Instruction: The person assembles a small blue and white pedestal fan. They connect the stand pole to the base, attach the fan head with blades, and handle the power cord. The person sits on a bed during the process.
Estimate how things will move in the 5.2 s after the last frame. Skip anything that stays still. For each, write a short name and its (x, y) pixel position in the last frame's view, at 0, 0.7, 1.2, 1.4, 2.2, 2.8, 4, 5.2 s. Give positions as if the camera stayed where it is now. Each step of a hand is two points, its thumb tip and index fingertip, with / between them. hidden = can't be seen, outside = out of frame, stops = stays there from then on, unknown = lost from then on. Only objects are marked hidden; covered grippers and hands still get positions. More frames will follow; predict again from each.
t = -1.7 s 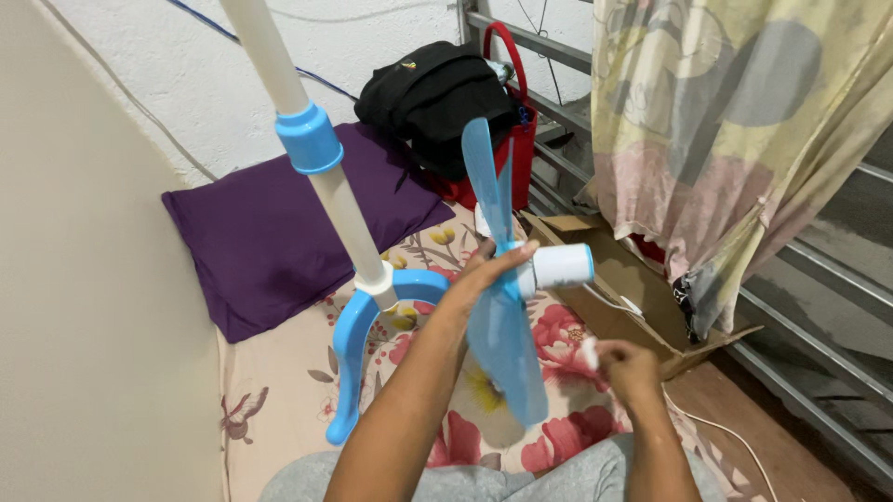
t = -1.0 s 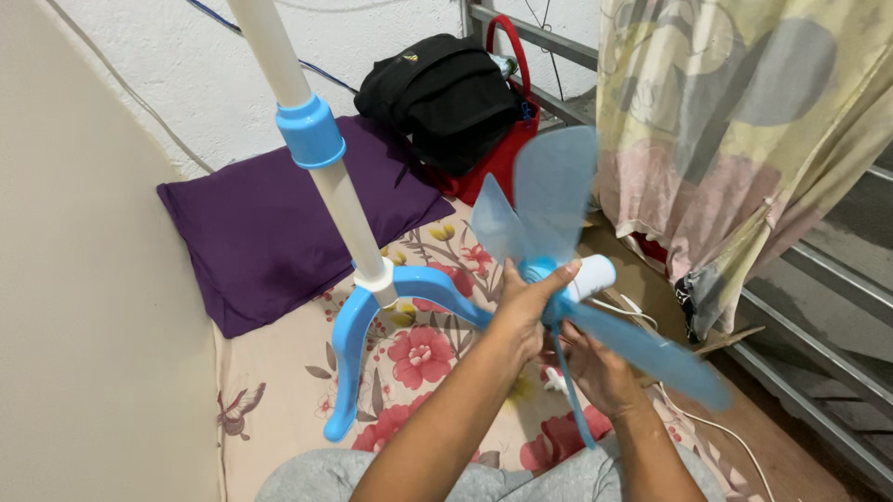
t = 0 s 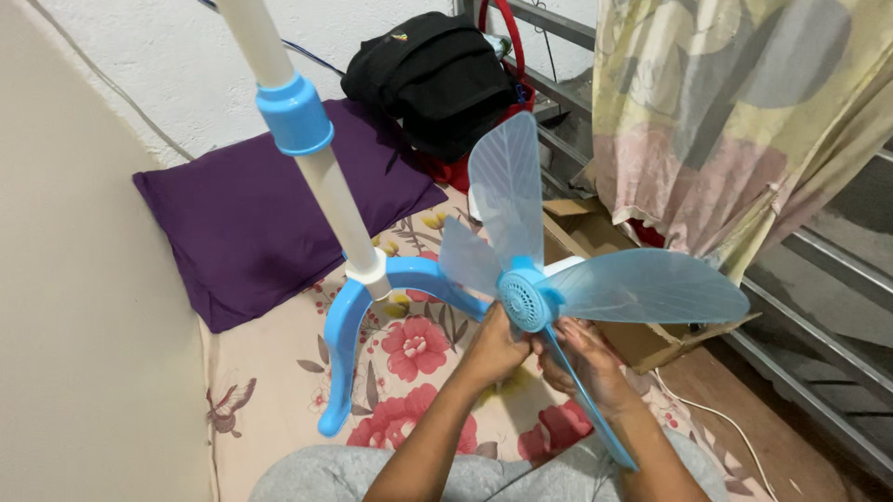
fan head with blue blades: (530, 297) (547, 282) (508, 306) (500, 302) (557, 272) (548, 279) (583, 306) (600, 288)
white power cord with switch and plug: hidden (605, 328) (561, 343) (561, 343) (576, 352) (579, 360) (686, 337) (668, 305)
open cardboard box: (625, 300) (630, 306) (590, 332) (586, 337) (549, 330) (564, 329) stops
left hand: (539, 338)/(533, 307) (552, 315)/(537, 288) (520, 334)/(505, 307) (514, 333)/(500, 308) (569, 306)/(556, 289) (565, 308)/(554, 283) (577, 331)/(575, 310) (487, 394)/(492, 360)
right hand: (575, 329)/(539, 329) (605, 332)/(624, 312) (516, 378)/(544, 351) (518, 411)/(532, 380) (547, 341)/(543, 325) (573, 315)/(569, 308) (755, 317)/(755, 300) (681, 309)/(679, 294)

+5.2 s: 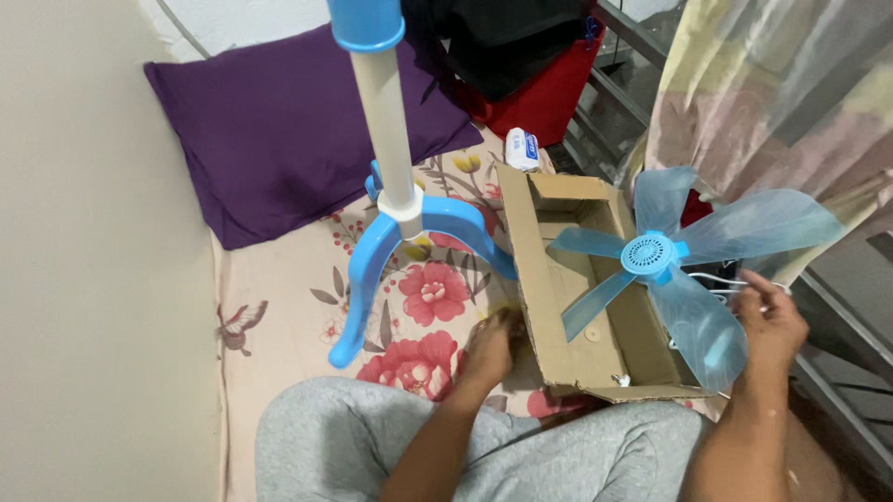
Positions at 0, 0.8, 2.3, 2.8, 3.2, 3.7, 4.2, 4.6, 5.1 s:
fan head with blue blades: (652, 257) (656, 248) (692, 240) (681, 239) (652, 232) (583, 237) (587, 246) (591, 256) (591, 256)
white power cord with switch and plug: (728, 286) (744, 259) (888, 324) (800, 334) (702, 349) (692, 333) (688, 313) (655, 303) (529, 339)
open cardboard box: (600, 286) (608, 285) (633, 289) (638, 294) (632, 296) (663, 289) stops
left hand: (507, 345)/(517, 312) (562, 290)/(561, 282) (627, 363)/(623, 320) (623, 364)/(624, 312) (605, 302)/(579, 261) (601, 297)/(585, 244) (575, 331)/(587, 267) (568, 333)/(565, 282) (501, 252)/(525, 270)
right hand: (742, 293)/(744, 277) (760, 252)/(764, 234) outside (823, 295)/(802, 281) (686, 309)/(665, 296) (677, 280)/(658, 270) (713, 258)/(695, 250) (696, 234)/(690, 214) (580, 325)/(596, 281)

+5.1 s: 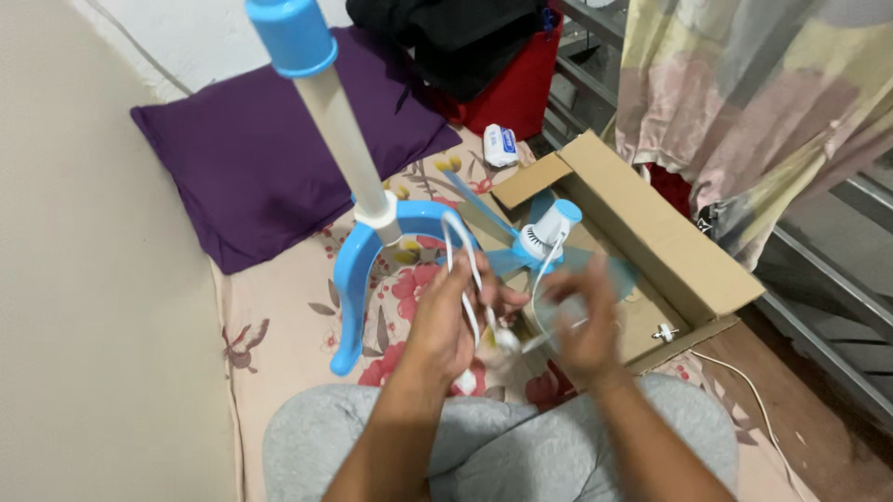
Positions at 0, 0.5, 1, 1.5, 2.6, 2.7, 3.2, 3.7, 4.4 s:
white power cord with switch and plug: (495, 328) (522, 319) (492, 309) (509, 303) (506, 287) (486, 282) (429, 267) (480, 291) (472, 293)
left hand: (460, 253)/(484, 266) (453, 194)/(484, 201) (468, 193)/(501, 199) (491, 231)/(491, 245) (442, 244)/(466, 235) (404, 248)/(426, 227) (349, 290)/(372, 244) (471, 323)/(471, 285) (450, 301)/(465, 294)
right hand: (547, 310)/(555, 267) (628, 345)/(617, 340) (527, 331)/(526, 316) (532, 259)/(498, 251) (513, 282)/(493, 259) (505, 297)/(480, 266) (518, 260)/(511, 246) (491, 321)/(489, 326) (527, 325)/(516, 320)

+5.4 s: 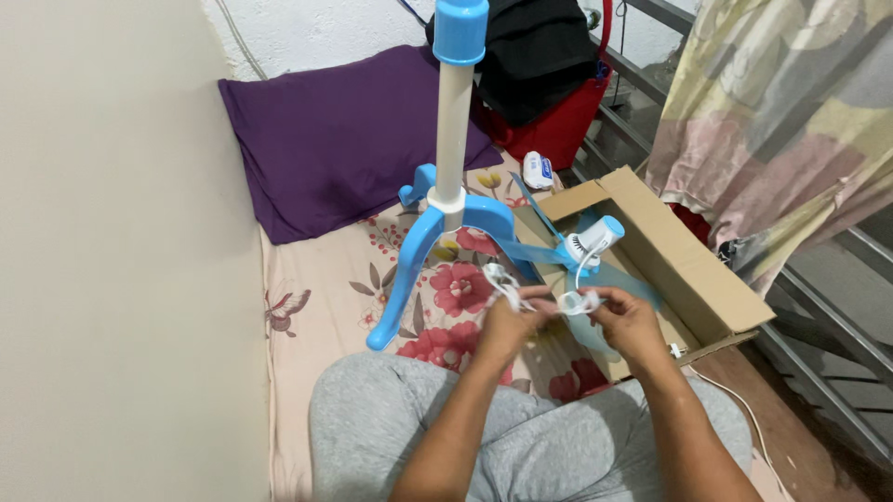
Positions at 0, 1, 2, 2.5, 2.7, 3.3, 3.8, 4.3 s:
white power cord with switch and plug: (541, 296) (543, 275) (516, 281) (510, 288) (511, 299) (529, 315) (523, 284) (530, 281)
small white wipe: (527, 327) (527, 327) (527, 327) (527, 327) (530, 317) (541, 284) (550, 255) (529, 262)
left hand: (553, 309)/(550, 299) (526, 286)/(533, 288) (506, 282)/(510, 279) (482, 285)/(488, 273) (490, 296)/(499, 289) (507, 315)/(503, 331) (518, 259)/(512, 264) (489, 231)/(543, 245)
right hand: (586, 307)/(582, 301) (616, 287)/(623, 279) (570, 296)/(564, 287) (553, 327)/(555, 321) (521, 358)/(523, 356) (517, 355)/(516, 356) (561, 269)/(556, 260) (543, 266)/(539, 245)

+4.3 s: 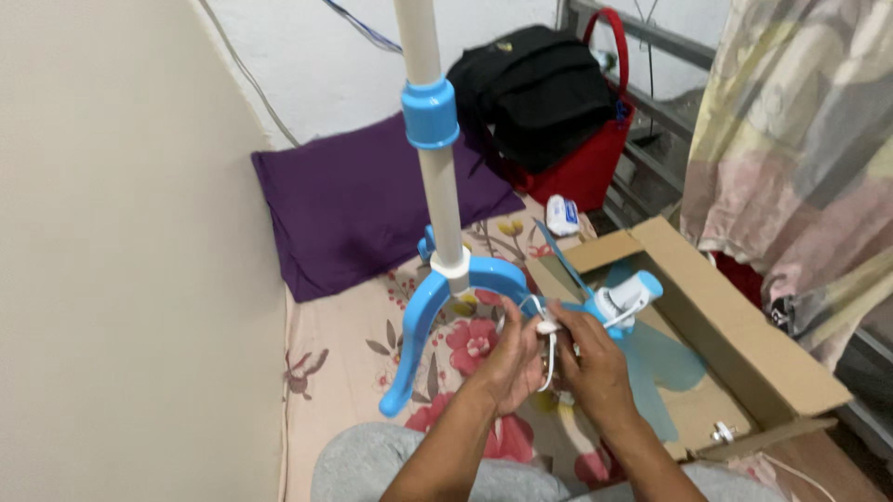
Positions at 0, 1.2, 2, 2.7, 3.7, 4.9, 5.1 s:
white power cord with switch and plug: (547, 351) (703, 381) (663, 394) (679, 384) hidden hidden hidden
blue and white fan stand: (438, 165) (438, 165) (438, 165) (438, 165) (502, 37) (424, 71) (424, 72)
small white wipe: (548, 326) (814, 335) (728, 325) (759, 331) outside outside outside
left hand: (498, 299)/(563, 308) (742, 318)/(745, 303) (616, 403)/(582, 362) (674, 336)/(660, 327) outside outside/(436, 40) outside/(438, 39)
right hand: (561, 335)/(555, 312) (805, 337)/(812, 317) (728, 326)/(729, 318) (755, 330)/(764, 323) (610, 33)/(619, 1) outside outside

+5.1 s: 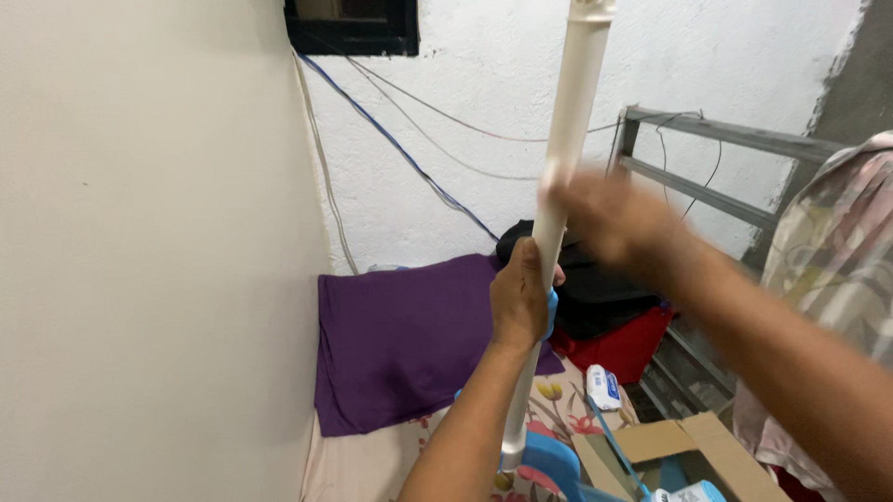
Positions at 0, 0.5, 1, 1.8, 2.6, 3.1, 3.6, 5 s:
blue and white fan stand: (539, 286) (542, 320) (529, 324) (560, 337) (543, 347) (546, 342) (544, 345) (541, 337)
small white wipe: (551, 185) (562, 227) (587, 125) (568, 93) (617, 86) (591, 115) (574, 154) (577, 59)
left hand: (529, 242)/(555, 264) (551, 297)/(528, 276) (530, 290)/(539, 279) (551, 301)/(559, 299) (538, 195)/(576, 188) (525, 248)/(578, 281) (528, 247)/(569, 282) (525, 246)/(564, 287)
right hand: (558, 186)/(558, 169) (576, 235)/(592, 230) (594, 134)/(593, 132) (577, 117)/(580, 119) (639, 70)/(628, 74) (591, 136)/(592, 143) (568, 183)/(572, 183) (585, 94)/(580, 105)

